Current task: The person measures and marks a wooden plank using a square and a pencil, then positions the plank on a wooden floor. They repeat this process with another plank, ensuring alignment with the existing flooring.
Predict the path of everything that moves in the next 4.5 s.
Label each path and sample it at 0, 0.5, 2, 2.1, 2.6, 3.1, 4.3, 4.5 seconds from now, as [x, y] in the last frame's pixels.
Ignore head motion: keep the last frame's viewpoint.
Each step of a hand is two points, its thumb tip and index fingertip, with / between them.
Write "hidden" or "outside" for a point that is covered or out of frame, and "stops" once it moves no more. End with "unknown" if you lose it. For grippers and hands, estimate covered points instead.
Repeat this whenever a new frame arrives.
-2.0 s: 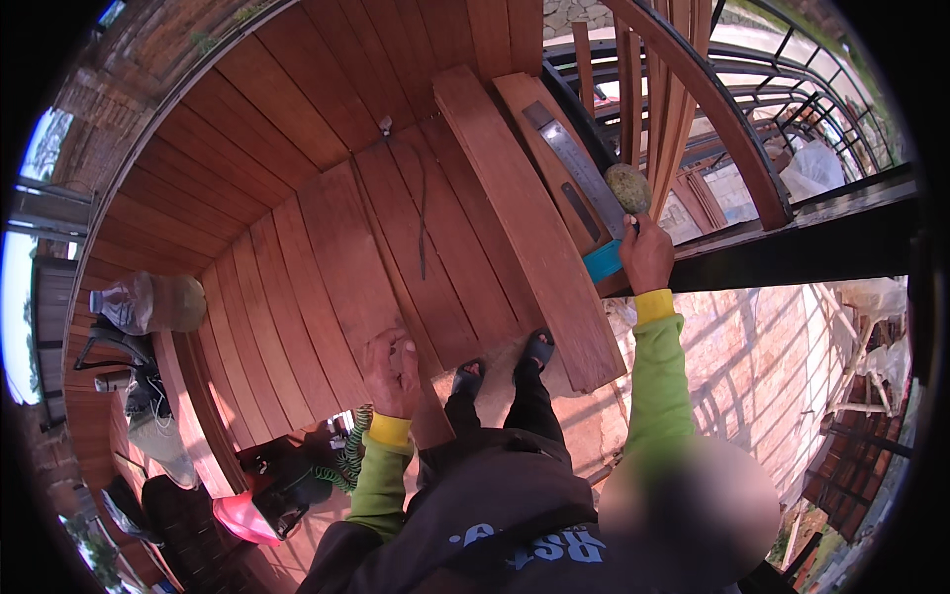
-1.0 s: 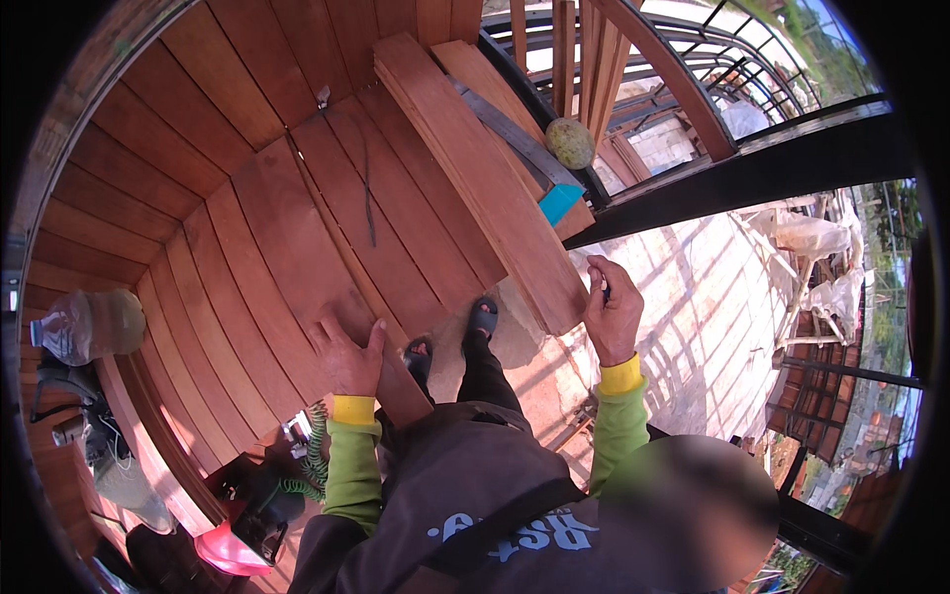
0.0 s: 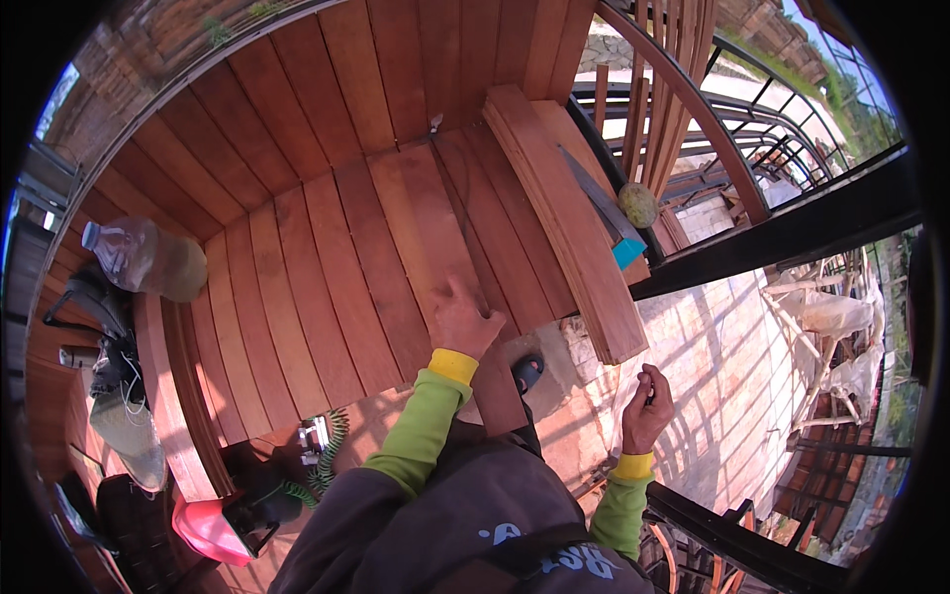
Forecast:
reddish-brown wooden plank: [445, 275] [462, 261] [469, 267] stops
reddish-brown wooden plank: [572, 215] [572, 215] [556, 226] [548, 227] [521, 231] [533, 278] [543, 379] [536, 378]
dark carpenter's pencil: [650, 392] [646, 392] [610, 377] [601, 386] [611, 407] [624, 440] [610, 503] [613, 495]
left hand: [495, 312]/[451, 273] [490, 288]/[452, 250] [553, 233]/[560, 239] [544, 238]/[552, 245] [533, 258]/[538, 251] [549, 288]/[547, 272] [560, 386]/[559, 371] [561, 398]/[557, 386]
right hand: [648, 376]/[647, 367] [645, 378]/[646, 366] [573, 376]/[626, 340] [564, 383]/[612, 349] [591, 394]/[601, 375] [617, 429]/[612, 407] [608, 490]/[607, 491] [608, 483]/[611, 482]

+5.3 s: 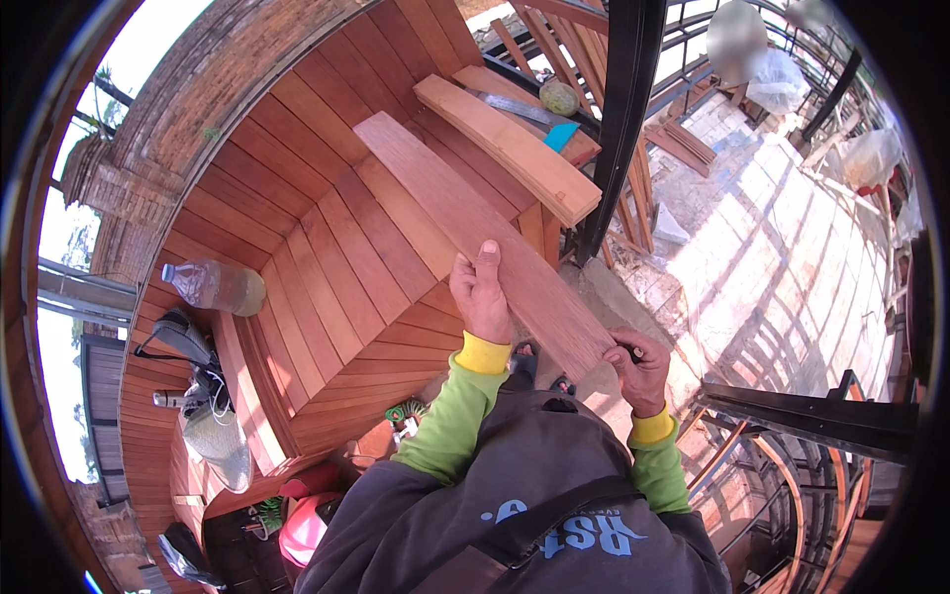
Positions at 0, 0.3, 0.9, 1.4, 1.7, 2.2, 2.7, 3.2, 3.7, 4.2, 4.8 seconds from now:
reddish-brown wooden plank: [478, 238] [462, 236] [441, 212] [426, 217] [395, 243] [398, 243] [389, 250] [387, 249] [402, 249] [409, 238] [421, 230]
dark carpenter's pencil: [632, 353] [621, 365] [612, 353] [595, 364] [537, 361] [498, 342] [462, 334] [471, 337] [492, 347] [498, 327] [515, 322]
left hand: [488, 244]/[490, 240] [483, 256]/[488, 251] [492, 269]/[488, 256] [490, 251]/[476, 239] [432, 250]/[427, 248] [412, 256]/[404, 254] [386, 237]/[381, 237] [387, 247]/[386, 246] [406, 255]/[406, 251] [415, 245]/[413, 241] [427, 251]/[416, 246]
right hand: [601, 352]/[605, 333] [621, 334]/[603, 334] [585, 349]/[586, 339] [582, 349]/[588, 333] [524, 352]/[528, 341] [478, 333]/[486, 353] [461, 307]/[447, 333] [451, 327]/[449, 341] [475, 337]/[474, 345] [481, 318]/[482, 327] [499, 314]/[500, 319]

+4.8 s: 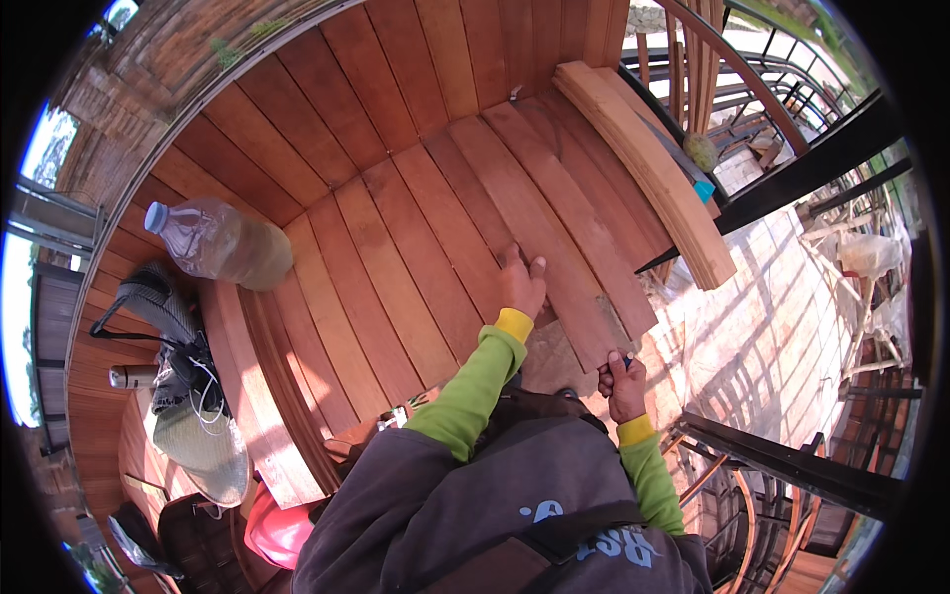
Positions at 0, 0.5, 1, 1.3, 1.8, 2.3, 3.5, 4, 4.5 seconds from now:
reddish-brown wooden plank: [537, 235] [531, 238] [529, 240] [532, 244] [529, 242] [542, 260] [524, 240] [534, 250] [533, 248]
dark carpenter's pencil: [626, 362] [618, 366] [612, 364] [602, 363] [599, 365] [595, 361] [639, 310] [646, 302] [651, 316]
left hand: [540, 261]/[518, 247] [532, 261]/[505, 241] [523, 259]/[495, 237] [532, 268]/[510, 237] [540, 264]/[514, 228] stops
right hand: [612, 351]/[607, 355] [604, 354]/[599, 357] [596, 355]/[591, 361] [586, 355]/[580, 359] [585, 359]/[575, 365] [584, 359]/[577, 367] [624, 300]/[623, 318] [630, 290]/[631, 312] [640, 303]/[633, 319]

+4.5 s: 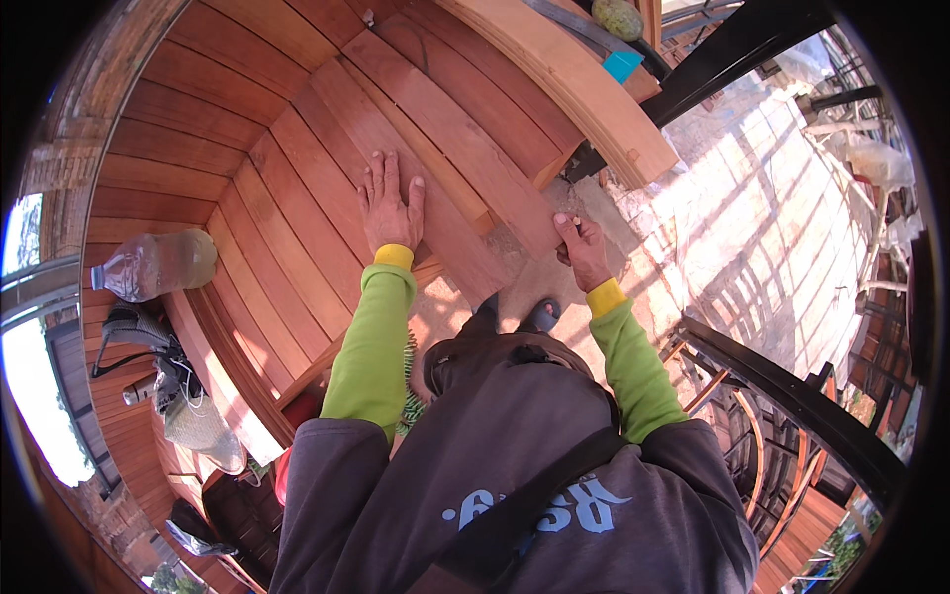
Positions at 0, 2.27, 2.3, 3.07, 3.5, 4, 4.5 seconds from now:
reddish-brown wooden plank: [453, 134] [488, 99] stops
dark carpenter's pencil: [577, 226] [668, 228] [667, 229] [646, 232] [595, 269] [578, 281] [608, 272]
left hand: [419, 179]/[391, 153] [368, 283]/[359, 272] [368, 295]/[361, 283] [625, 421]/[612, 314] outside outside outside
right hand: [560, 212]/[555, 231] [654, 217]/[646, 221] [652, 218]/[644, 222] [631, 235]/[626, 239] [579, 273]/[578, 276] [565, 286]/[566, 289] [538, 277]/[543, 279]

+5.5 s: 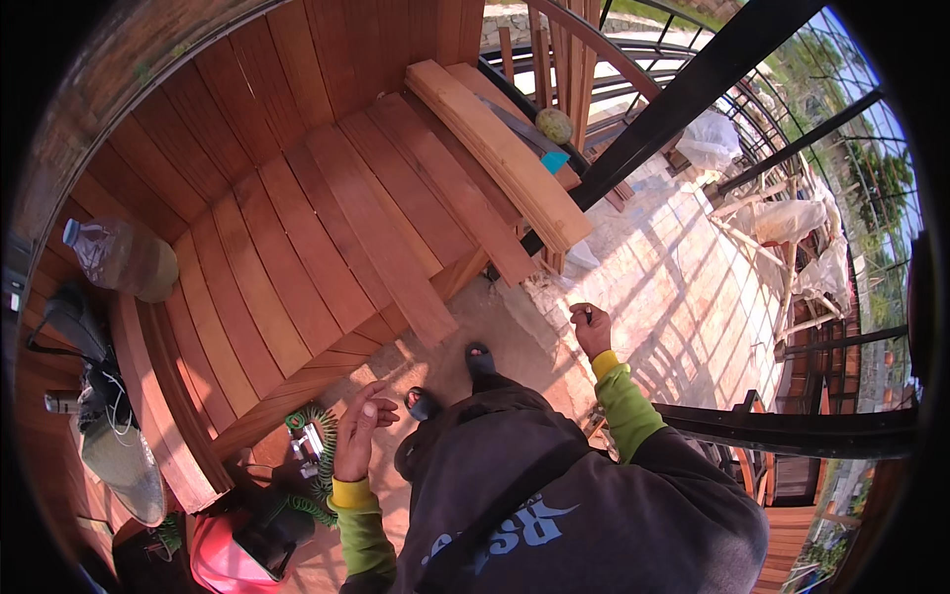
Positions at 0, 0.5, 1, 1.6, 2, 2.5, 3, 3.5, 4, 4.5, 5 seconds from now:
steel try square with turquoise handle: [527, 132] [527, 132] [521, 130] [527, 117] [552, 67] [392, 145] [311, 283] [316, 346] [357, 375] [355, 386] [366, 371]
dark carpenter's pencil: [588, 315] [564, 164] [560, 156] [576, 138] [624, 131] [534, 219] [448, 347] [470, 294] [483, 302] [489, 329] [490, 334]
left hand: [368, 402]/[383, 385] [392, 367]/[402, 364] [421, 363]/[428, 359] [403, 366]/[414, 363] [366, 373]/[376, 367] [326, 242]/[345, 225] [246, 280]/[286, 270] [321, 295]/[343, 320] [406, 328]/[396, 349] [399, 358]/[383, 365] [406, 351]/[390, 364]
right hand: [577, 312]/[570, 310] [557, 165]/[564, 151] [547, 158]/[560, 150] [560, 133]/[566, 133] [603, 119]/[603, 124] [508, 207]/[509, 208] [418, 352]/[423, 352] [439, 288]/[427, 294] [456, 296]/[452, 299] [473, 325]/[470, 329] [475, 325]/[470, 328]

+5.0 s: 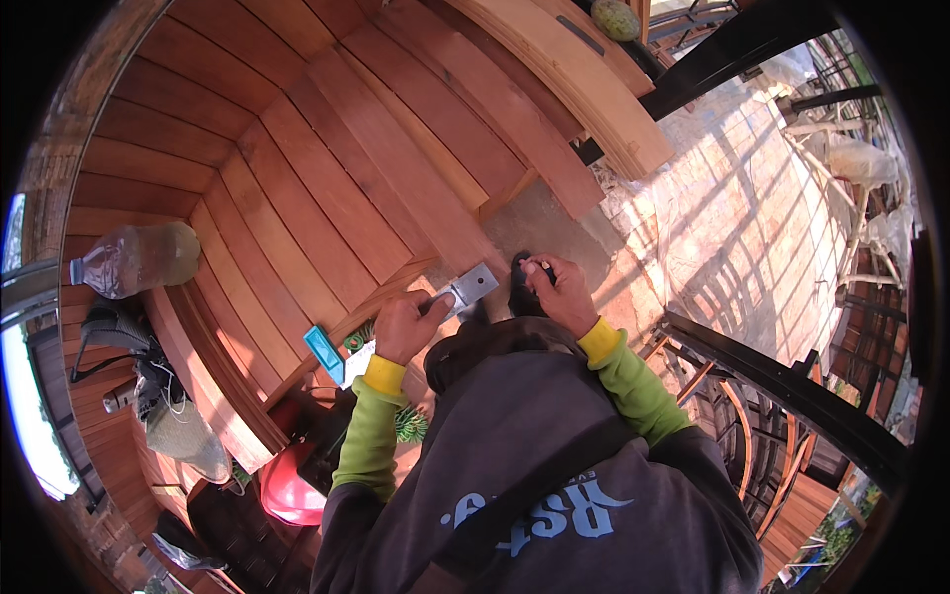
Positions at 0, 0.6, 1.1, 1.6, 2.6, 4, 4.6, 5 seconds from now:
steel try square with turquoise handle: [408, 324] [420, 323] [429, 328] [433, 325] [432, 324] [432, 327] [425, 328] [429, 321]
dark carpenter's pencil: [548, 273] [522, 284] [525, 280] [525, 280] [525, 282] [526, 284] [499, 281] [497, 272]
left hand: [450, 299]/[435, 310] [462, 299]/[455, 296] [473, 298]/[464, 300] [475, 298]/[463, 299] [473, 298]/[463, 301] [472, 296]/[462, 299] [461, 291]/[453, 300] [464, 293]/[455, 297]
right hand: [530, 264]/[524, 264] [505, 279]/[512, 285] [508, 274]/[516, 280] [510, 274]/[516, 277] [510, 280]/[509, 271] [514, 281]/[507, 268] [491, 281]/[485, 267] [493, 284]/[492, 270]

